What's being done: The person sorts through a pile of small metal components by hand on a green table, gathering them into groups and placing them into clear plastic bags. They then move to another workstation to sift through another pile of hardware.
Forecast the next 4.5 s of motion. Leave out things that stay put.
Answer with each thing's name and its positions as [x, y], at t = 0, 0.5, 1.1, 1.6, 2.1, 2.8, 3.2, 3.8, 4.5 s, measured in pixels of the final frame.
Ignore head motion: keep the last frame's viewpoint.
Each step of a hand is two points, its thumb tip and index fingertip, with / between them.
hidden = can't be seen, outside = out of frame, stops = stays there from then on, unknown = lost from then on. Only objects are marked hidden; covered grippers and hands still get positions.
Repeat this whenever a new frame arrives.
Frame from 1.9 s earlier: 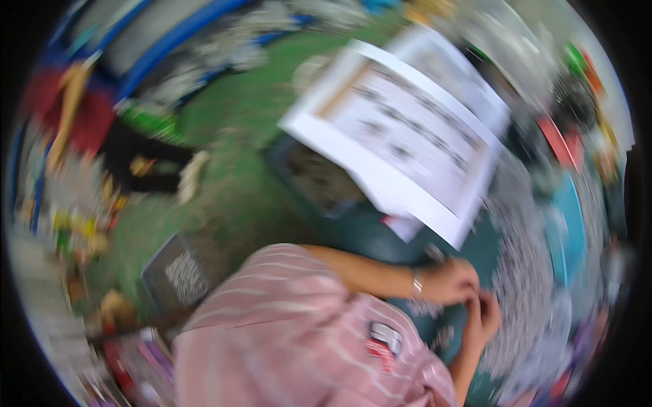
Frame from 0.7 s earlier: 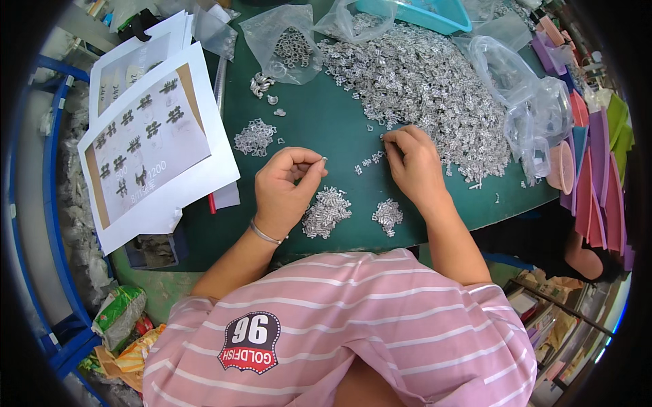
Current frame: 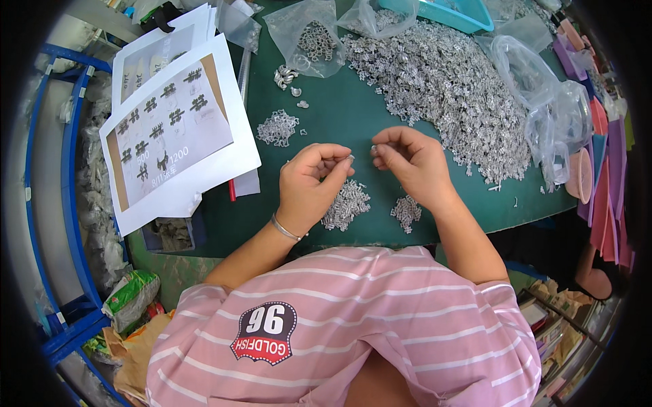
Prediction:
left hand: [344, 164]/[345, 151] [370, 167]/[367, 159] [358, 166]/[356, 164] [346, 178]/[342, 173] [281, 207]/[278, 205] [272, 221]/[267, 220] [272, 218]/[268, 217] [278, 206]/[274, 206] [285, 191]/[274, 177]
right hand: [380, 149]/[376, 142] [381, 162]/[379, 156] [377, 149]/[378, 147] [378, 158]/[372, 155] [370, 175]/[367, 170] unknown

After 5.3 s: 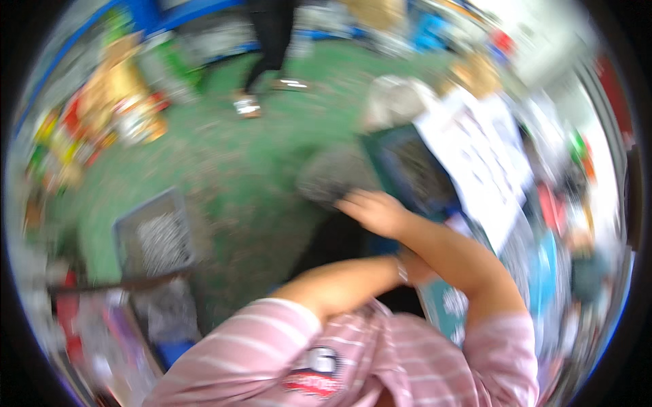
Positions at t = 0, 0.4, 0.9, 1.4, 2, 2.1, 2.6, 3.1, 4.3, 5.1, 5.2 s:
left hand: [445, 269]/[453, 252] [438, 267]/[443, 265] [447, 255]/[449, 253] [467, 244]/[466, 240] [359, 219]/[361, 218] [310, 212]/[312, 209] [189, 305]/[190, 309] [177, 299]/[180, 301] [122, 219]/[124, 218] [84, 237]/[85, 235] [74, 248]/[75, 250]
right hand: [356, 215]/[343, 204] [447, 271]/[452, 270] [478, 271]/[478, 268] [483, 259]/[482, 256] [469, 276]/[473, 274] [475, 274]/[477, 272] [509, 169]/[514, 157] [364, 131]/[356, 119] [172, 52]/[174, 55] [89, 108]/[89, 110] [83, 116]/[83, 118]

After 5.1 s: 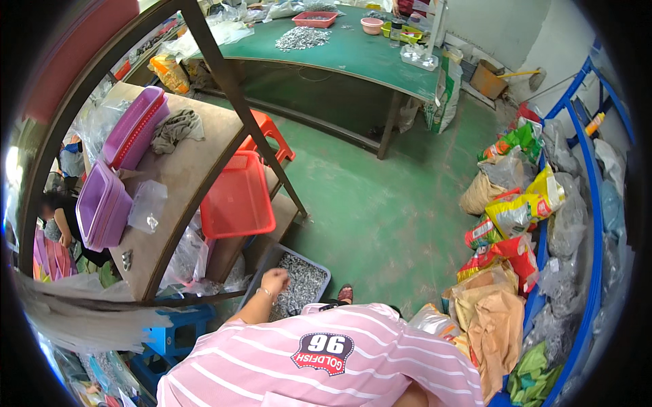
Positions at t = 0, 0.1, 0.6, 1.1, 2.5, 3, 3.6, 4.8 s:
left hand: [285, 276]/[288, 278] [286, 253]/[288, 251] [298, 287]/[297, 288] [306, 190]/[307, 190] [284, 60]/[283, 57] [289, 52]/[289, 46] [301, 50]/[303, 44] [309, 52]/[312, 45]
right hand: [452, 337]/[450, 336] [455, 322]/[453, 321] [476, 224]/[474, 222] [442, 182]/[442, 182] [298, 53]/[293, 52] [304, 44]/[299, 41] [308, 45]/[305, 44] [318, 51]/[314, 45]

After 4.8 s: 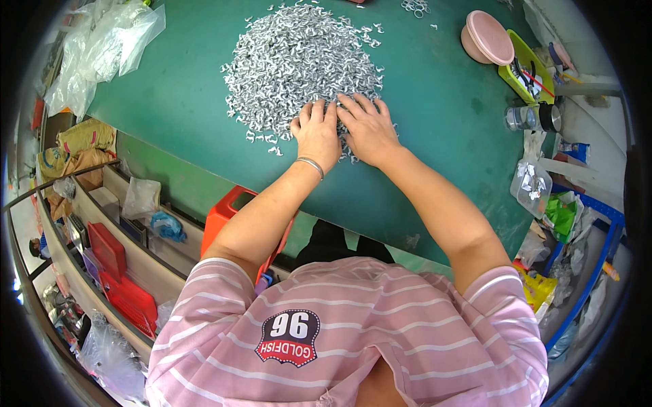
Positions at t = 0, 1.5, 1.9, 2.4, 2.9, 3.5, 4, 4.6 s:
left hand: [328, 132]/[333, 105] [345, 172]/[359, 161] [338, 150]/[351, 136] [339, 121]/[338, 114] [344, 131]/[347, 128] [346, 135]/[350, 128] [347, 138]/[353, 130] [339, 142]/[346, 136]
right hand: [354, 133]/[341, 108] [389, 188]/[385, 172] [402, 190]/[400, 176] [410, 177]/[409, 164] [400, 174]/[400, 163] [392, 189]/[396, 185] [435, 172]/[441, 160] [413, 173]/[415, 156]

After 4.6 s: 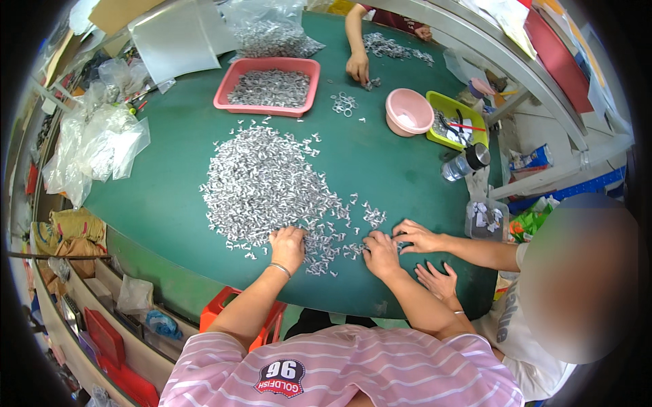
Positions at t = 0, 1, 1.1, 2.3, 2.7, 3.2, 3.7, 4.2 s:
curved silver metal piece: hidden hidden hidden [325, 236] [340, 240] [346, 250] [353, 251] [372, 265]
curved silver metal piece: hidden hidden hidden [367, 233] [363, 244] [364, 249] [371, 256] [382, 270]
left hand: [300, 241]/[304, 235] [313, 248]/[313, 244] [312, 248]/[312, 244] [323, 238]/[321, 231] [331, 244]/[332, 238] [338, 248]/[340, 243] [342, 252]/[346, 246] [361, 264]/[364, 254]
right hand: [368, 251]/[365, 237] [377, 234]/[376, 230] [377, 235]/[376, 230] [368, 236]/[372, 223] [367, 247]/[374, 227] [368, 252]/[377, 228] [375, 260]/[387, 235] [383, 274]/[395, 250]

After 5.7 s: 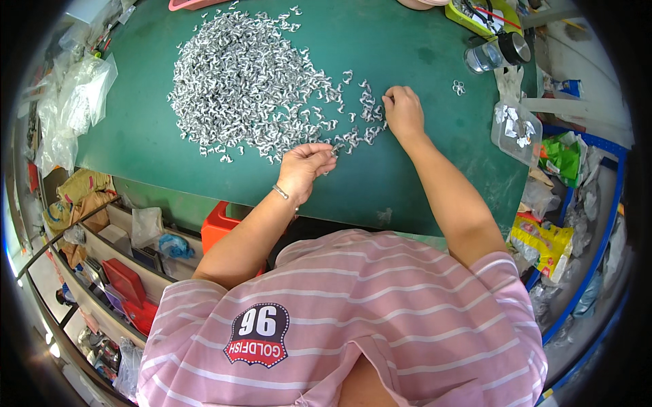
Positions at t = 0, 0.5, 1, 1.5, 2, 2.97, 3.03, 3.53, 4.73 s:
curved silver metal piece: [334, 153] [355, 154] [371, 163] [379, 169] [354, 171] [343, 173] [343, 173] [347, 173] [342, 177]
curved silver metal piece: hidden [379, 144] [402, 175] [419, 193] [382, 168] [360, 176] [360, 176] [360, 176] hidden
curved silver metal piece: hidden hidden hidden hidden hidden [371, 144] [371, 147] [370, 161] [350, 173]
left hand: [328, 151]/[330, 148] [350, 156]/[351, 153] [364, 167]/[365, 163] [372, 174]/[374, 169] [347, 175]/[349, 171] [335, 177]/[336, 172] [336, 177]/[337, 172] [341, 178]/[342, 174] [340, 179]/[337, 168]
right hand: [385, 98]/[389, 96] [380, 149]/[381, 142] [391, 173]/[399, 151] [403, 189]/[425, 153] [379, 166]/[378, 161] [376, 145]/[378, 142] [372, 151]/[374, 145] [373, 166]/[377, 148] [348, 180]/[344, 169]

